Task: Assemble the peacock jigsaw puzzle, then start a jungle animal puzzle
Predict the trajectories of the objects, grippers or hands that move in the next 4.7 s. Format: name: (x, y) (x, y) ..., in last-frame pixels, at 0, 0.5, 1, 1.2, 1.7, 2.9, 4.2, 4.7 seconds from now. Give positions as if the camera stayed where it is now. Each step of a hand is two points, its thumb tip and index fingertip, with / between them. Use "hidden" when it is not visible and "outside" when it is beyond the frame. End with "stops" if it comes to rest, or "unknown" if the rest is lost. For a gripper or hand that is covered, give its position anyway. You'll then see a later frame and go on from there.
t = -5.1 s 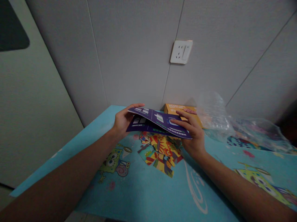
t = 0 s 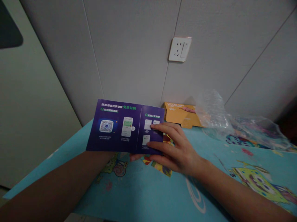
puzzle reference picture card with purple back: (127, 126) (133, 119) (155, 105) (149, 101) (163, 113) (147, 104) (147, 101) (147, 101)
pile of colorful jigsaw pieces: (160, 162) (160, 162) (160, 162) (160, 162) (160, 162) (160, 162) (162, 149) (160, 147)
right hand: (153, 159)/(151, 146) (169, 136)/(161, 131) (175, 120)/(172, 122) (172, 121)/(171, 119) (172, 123)/(173, 124) (164, 130)/(167, 129) (164, 134)/(162, 129) (169, 136)/(163, 125)

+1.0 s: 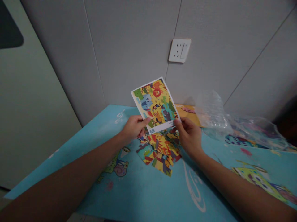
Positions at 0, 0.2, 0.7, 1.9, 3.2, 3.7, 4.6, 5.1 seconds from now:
puzzle reference picture card with purple back: (155, 105) (150, 101) (163, 113) (147, 104) (148, 101) stops
pile of colorful jigsaw pieces: (159, 150) (159, 150) (159, 150) (159, 150) (164, 149) (161, 146) (159, 143) (160, 143)
left hand: (152, 118)/(149, 126) (142, 112)/(141, 117) (140, 109)/(142, 106) (135, 107)/(135, 106) (156, 140)/(158, 124) (155, 151)/(157, 130) (152, 139)/(153, 126) (148, 129)/(150, 122)
right hand: (175, 120)/(172, 122) (172, 122)/(171, 119) (172, 124)/(173, 124) (164, 130)/(167, 129) (164, 134)/(162, 129) (169, 136)/(163, 125) (156, 143)/(158, 126) (164, 133)/(163, 123)

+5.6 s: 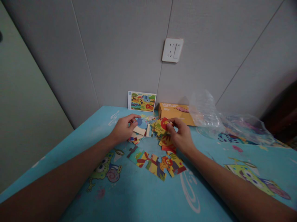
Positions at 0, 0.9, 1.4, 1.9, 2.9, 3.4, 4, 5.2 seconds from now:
pile of colorful jigsaw pieces: (155, 148) (160, 151) (155, 143) (154, 138) (158, 131) (157, 129) (159, 132) (158, 133)
blue elephant jigsaw piece: (141, 127) (164, 127) (166, 158) (164, 153) (155, 149) (150, 146) (148, 168) (151, 169)
left hand: (137, 122)/(141, 118) (156, 157)/(157, 135) (153, 176)/(159, 149) (154, 164)/(155, 149) (144, 148)/(150, 139) (139, 137)/(148, 135) (138, 138)/(148, 135) (143, 138)/(146, 130)
right hand: (168, 124)/(167, 125) (163, 128)/(163, 132) (165, 162)/(163, 161) (165, 156)/(170, 151) (154, 151)/(162, 154) (153, 143)/(152, 146) (147, 163)/(148, 160) (162, 133)/(167, 126)

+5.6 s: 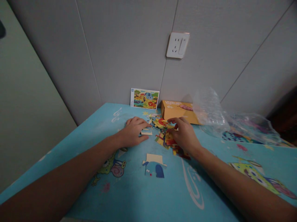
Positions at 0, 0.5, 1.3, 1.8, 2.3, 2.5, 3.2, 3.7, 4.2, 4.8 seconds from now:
orange and yellow jigsaw piece: hidden hidden (151, 127) (156, 129) (157, 129) (150, 119) (149, 128) (149, 128) (149, 127) (149, 121)
left hand: (148, 137)/(151, 128) (150, 139)/(153, 129) (152, 125)/(151, 126) (150, 124)/(147, 135) (153, 131)/(149, 139) (148, 123)/(143, 131) (145, 131)/(141, 135) (145, 131)/(140, 135) (145, 129)/(140, 134) (146, 124)/(139, 130)
right hand: (170, 128)/(168, 121) (166, 130)/(168, 123) (155, 136)/(159, 139) (161, 128)/(165, 141) (161, 128)/(166, 139) (159, 131)/(168, 139) (163, 129)/(165, 122) (165, 127)/(166, 128) (164, 127)/(166, 126) (164, 127)/(165, 124)

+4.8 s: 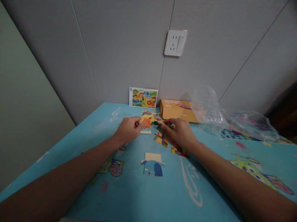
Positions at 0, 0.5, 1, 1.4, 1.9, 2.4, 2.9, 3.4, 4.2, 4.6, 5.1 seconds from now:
orange and yellow jigsaw piece: (147, 120) (148, 124) (149, 126) (145, 122) (138, 123) hidden hidden hidden hidden hidden hidden
yellow patterned jigsaw piece: (159, 121) (165, 115) (152, 121) (146, 117) (138, 121) hidden hidden hidden hidden hidden hidden
green and light blue jigsaw piece: hidden hidden hidden hidden hidden (155, 132) (152, 128) (151, 130) (148, 124) (147, 122) (147, 122)
green foliage jigsaw piece: hidden hidden hidden hidden hidden hidden hidden hidden (156, 125) (162, 120) (161, 122)
left hand: (144, 123)/(138, 129) (146, 124)/(140, 131) (149, 123)/(147, 129) (143, 118)/(141, 124) (134, 119)/(131, 114) (152, 129)/(148, 133) (151, 127)/(142, 132) (151, 127)/(143, 133) (149, 121)/(148, 122) (144, 115)/(143, 118) (143, 115)/(142, 118)
right hand: (163, 126)/(164, 123) (169, 118)/(168, 120) (157, 134)/(155, 133) (160, 131)/(162, 122) (161, 131)/(163, 120) (152, 142)/(151, 123) (154, 136)/(153, 119) (157, 131)/(156, 123) (158, 129)/(163, 134) (164, 122)/(169, 130) (163, 124)/(169, 131)

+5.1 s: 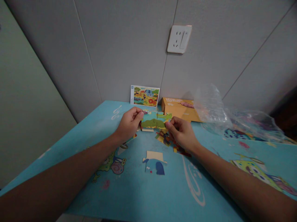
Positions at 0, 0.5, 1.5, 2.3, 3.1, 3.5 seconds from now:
green and light blue jigsaw piece: (148, 120) (146, 124) (140, 119) hidden hidden hidden
green foliage jigsaw piece: (163, 120) (159, 125) (145, 120) hidden hidden hidden
yellow jigsaw piece: hidden hidden hidden (152, 126) (136, 117) hidden
left hand: (145, 113)/(144, 116) (154, 123)/(151, 120) (138, 117)/(132, 114) (152, 126)/(156, 119) (131, 113)/(129, 110) unknown
right hand: (165, 122)/(171, 130) (160, 126)/(167, 133) (161, 133)/(164, 124) (158, 135)/(156, 120) (158, 142)/(159, 126) (158, 140)/(157, 127)

